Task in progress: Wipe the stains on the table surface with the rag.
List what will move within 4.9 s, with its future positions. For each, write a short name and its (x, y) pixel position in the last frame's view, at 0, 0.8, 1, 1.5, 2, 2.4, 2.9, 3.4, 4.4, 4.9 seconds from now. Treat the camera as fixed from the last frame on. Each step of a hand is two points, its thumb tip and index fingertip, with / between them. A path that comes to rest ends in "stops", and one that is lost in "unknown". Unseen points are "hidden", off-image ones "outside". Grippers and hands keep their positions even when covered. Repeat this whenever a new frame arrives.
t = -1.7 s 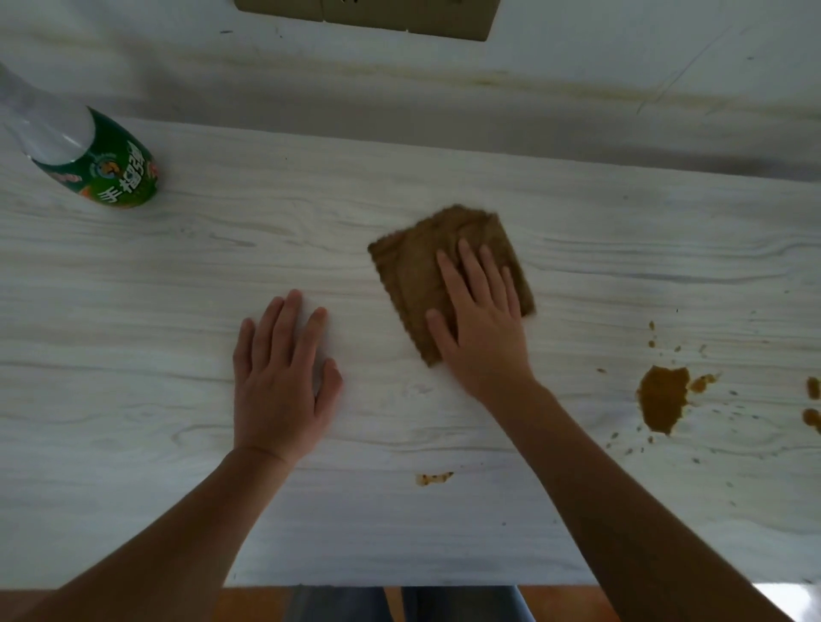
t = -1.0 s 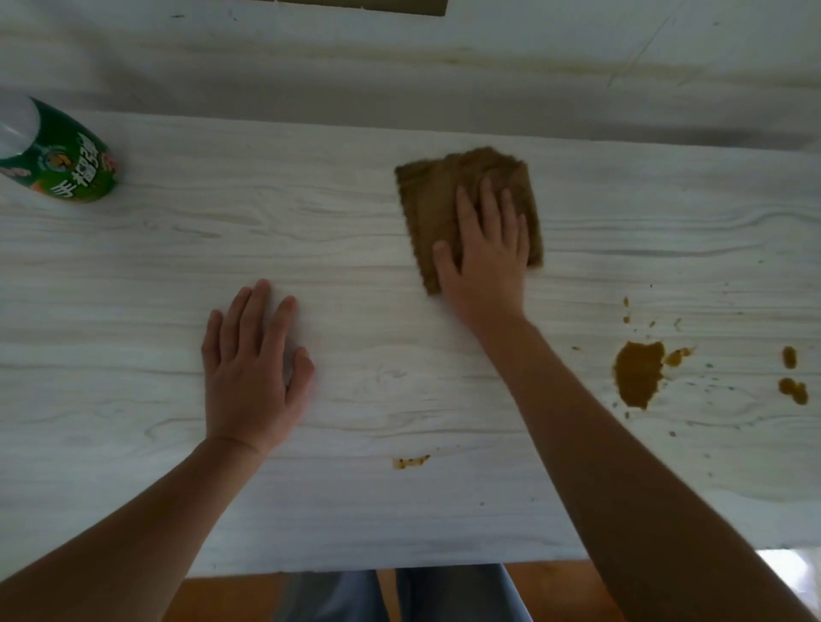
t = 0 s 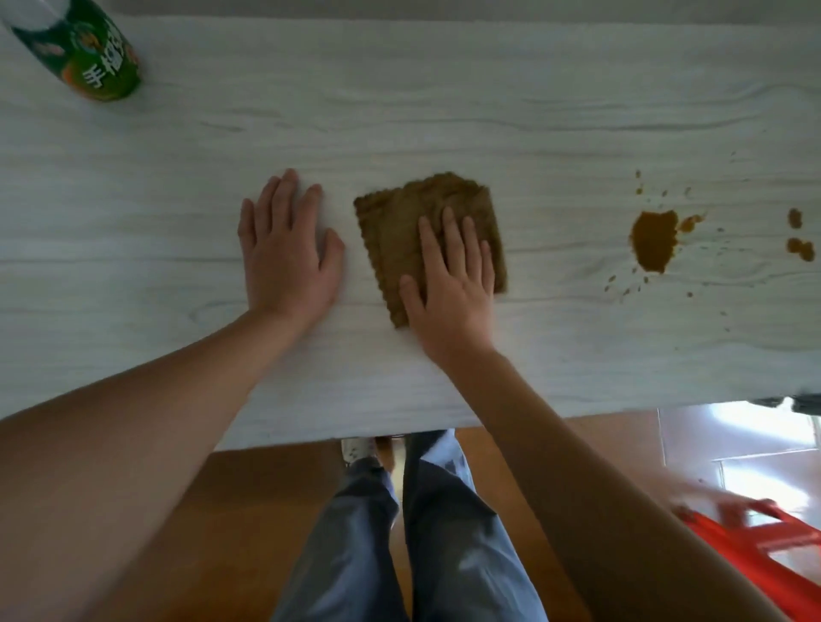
brown rag: (431, 246) (347, 266) (269, 301) (404, 257) (270, 343) (394, 334) (571, 324) (706, 319) (668, 150) (642, 141)
left hand: (327, 233)/(312, 192) (171, 313)/(160, 266) (173, 314)/(163, 265) (171, 314)/(164, 265) (176, 315)/(166, 266) (174, 313)/(166, 267) (194, 308)/(177, 271) (512, 271)/(492, 233) (523, 266)/(492, 229) (524, 266)/(495, 227)
right hand: (408, 277)/(432, 222) (324, 276)/(351, 227) (250, 326)/(268, 268) (375, 273)/(410, 225) (250, 373)/(273, 313) (371, 355)/(403, 299) (552, 340)/(586, 293) (686, 334)/(722, 292) (640, 167)/(656, 118) (631, 157)/(636, 112)

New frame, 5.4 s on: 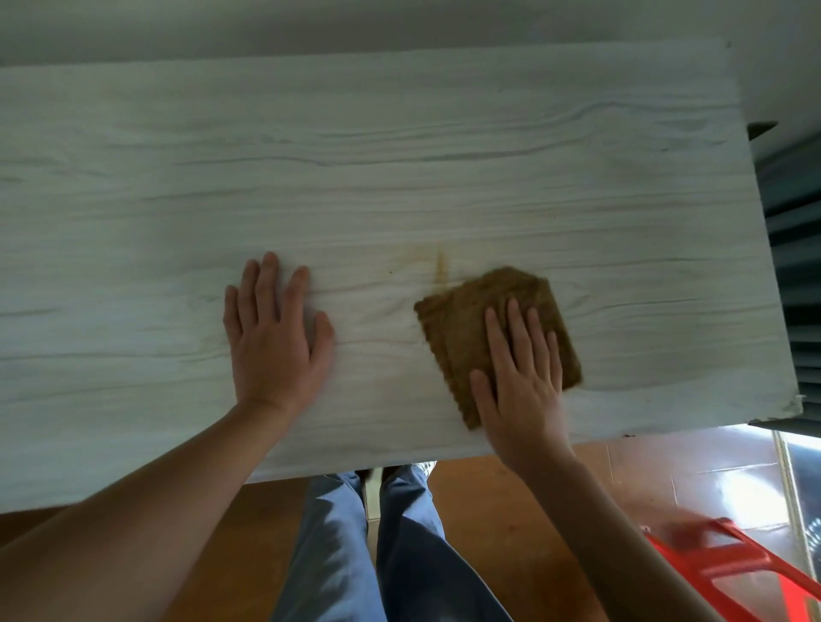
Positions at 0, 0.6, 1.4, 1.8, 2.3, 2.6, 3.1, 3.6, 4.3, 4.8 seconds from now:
brown rag: (498, 344) (460, 182) (502, 174) (479, 346) (441, 159) (411, 278) (517, 128) (408, 187) (512, 332) (421, 395)
left hand: (315, 312)/(294, 269) (317, 312)/(295, 270) (318, 311)/(297, 270) (317, 312)/(295, 268) (317, 313)/(294, 270) (316, 311)/(294, 267) (316, 311)/(292, 268) (319, 313)/(296, 271) (315, 320)/(296, 275) (315, 327)/(304, 286)
right hand: (479, 368)/(497, 315) (427, 203)/(451, 156) (465, 193)/(502, 148) (457, 380)/(480, 324) (408, 191)/(434, 137) (391, 311)/(406, 255) (489, 133)/(518, 89) (385, 211)/(391, 164) (488, 352)/(510, 298) (403, 421)/(414, 364)

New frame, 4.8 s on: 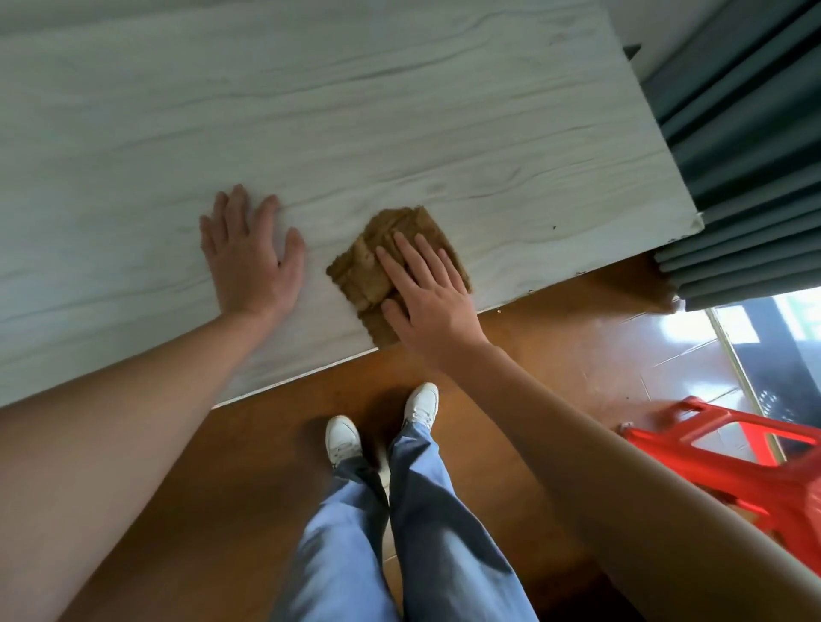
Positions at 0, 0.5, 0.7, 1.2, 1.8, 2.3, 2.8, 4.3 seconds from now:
brown rag: (398, 272) (514, 249) (449, 264) (617, 212) (582, 219) (642, 161) (576, 207) (486, 202)
left hand: (289, 232)/(269, 205) (299, 236)/(271, 208) (302, 239)/(273, 209) (459, 234)/(440, 200) (461, 232)/(440, 199) (460, 233)/(437, 198) (459, 234)/(439, 197) (263, 257)/(250, 211)
right hand: (388, 297)/(386, 247) (491, 262)/(506, 218) (432, 287)/(426, 241) (608, 230)/(612, 187) (570, 238)/(567, 198) (647, 164)/(658, 133) (562, 230)/(560, 183) (457, 219)/(477, 173)

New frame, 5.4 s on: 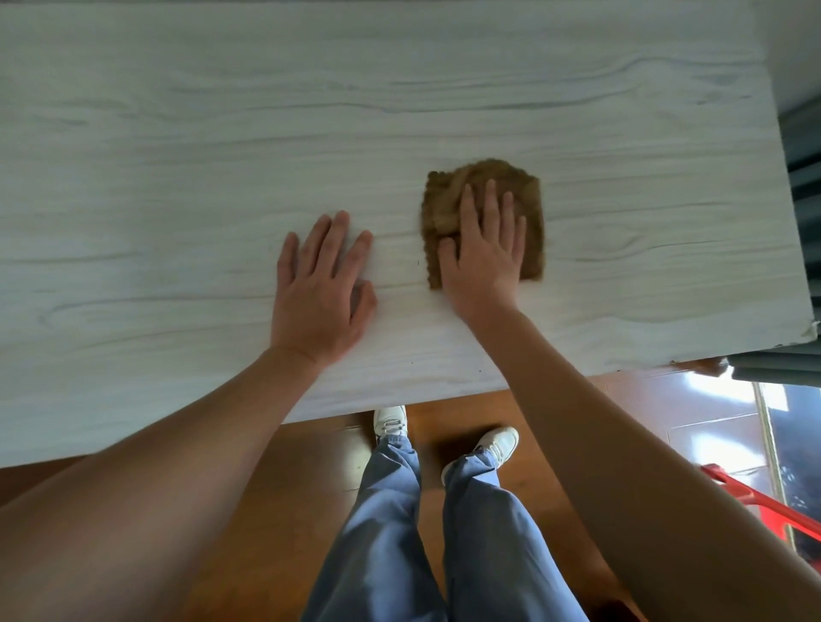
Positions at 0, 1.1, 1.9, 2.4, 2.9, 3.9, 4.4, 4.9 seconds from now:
brown rag: (484, 224) (591, 319) (708, 190) (732, 98) (666, 41) (645, 74) (665, 205) (595, 72)
left hand: (363, 280)/(359, 231) (364, 280)/(363, 233) (574, 181)/(559, 139) (587, 174)/(568, 134) (588, 175)/(571, 132) (587, 177)/(571, 136) (511, 198)/(487, 157) (467, 227)/(442, 185)
right hand: (450, 240)/(474, 189) (563, 330)/(595, 285) (679, 205)/(710, 159) (709, 110)/(727, 70) (642, 63)/(654, 18) (624, 98)/(631, 53) (641, 231)/(646, 182) (564, 98)/(577, 50)

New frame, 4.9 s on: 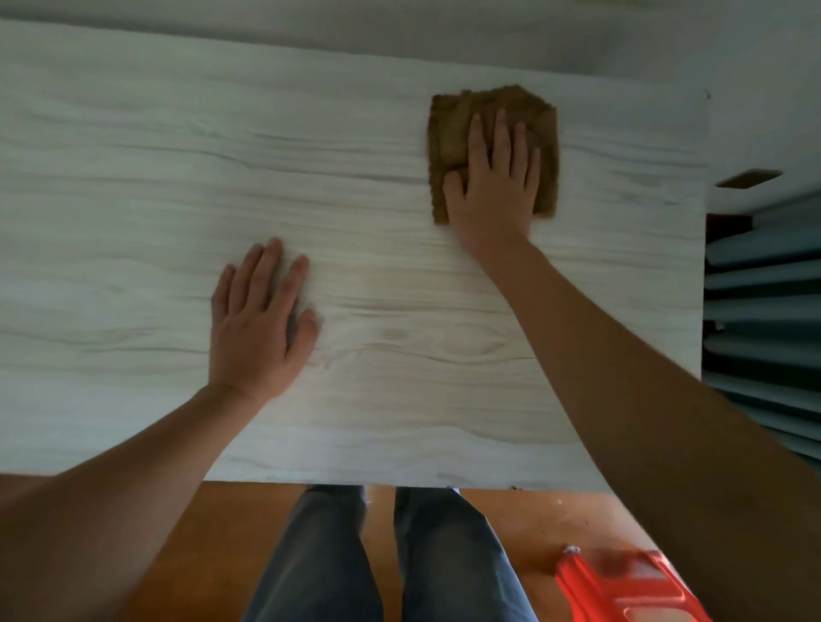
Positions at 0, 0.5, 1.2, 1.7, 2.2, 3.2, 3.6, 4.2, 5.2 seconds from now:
brown rag: (494, 155) (503, 283) (473, 248) (478, 426) (347, 434) (613, 413) (479, 407) (166, 411) outside
left hand: (308, 307)/(294, 255) (309, 304)/(296, 255) (310, 307)/(298, 258) (305, 320)/(297, 267) (235, 413)/(229, 355) (277, 400)/(229, 353) (142, 389)/(132, 338) outside outside
right hand: (455, 179)/(481, 127) (476, 309)/(497, 256) (438, 272)/(466, 221) (438, 436)/(479, 392) (330, 467)/(339, 406) (576, 413)/(618, 378) (439, 414)/(481, 371) (129, 438)/(158, 383) outside

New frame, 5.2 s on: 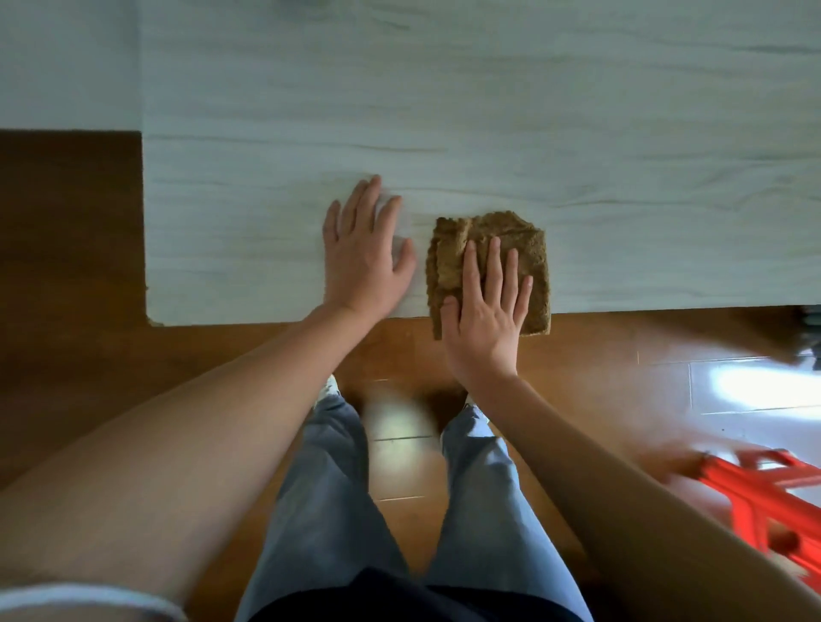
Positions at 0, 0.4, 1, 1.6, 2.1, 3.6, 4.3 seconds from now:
brown rag: (489, 276) (298, 272) (256, 142) outside (249, 117) (367, 122) (360, 188)
green and white spray bottle: outside outside outside outside outside outside (247, 21)
left hand: (405, 240)/(393, 201) (174, 273)/(167, 235) (189, 225)/(165, 189) (209, 224)/(193, 193) (212, 235)/(190, 189) outside (293, 93)/(234, 43)
right hand: (457, 297)/(479, 247) (267, 307)/(277, 249) (240, 171)/(232, 115) (150, 8)/outside (232, 155)/(225, 100) (362, 156)/(381, 95) (374, 197)/(379, 177)

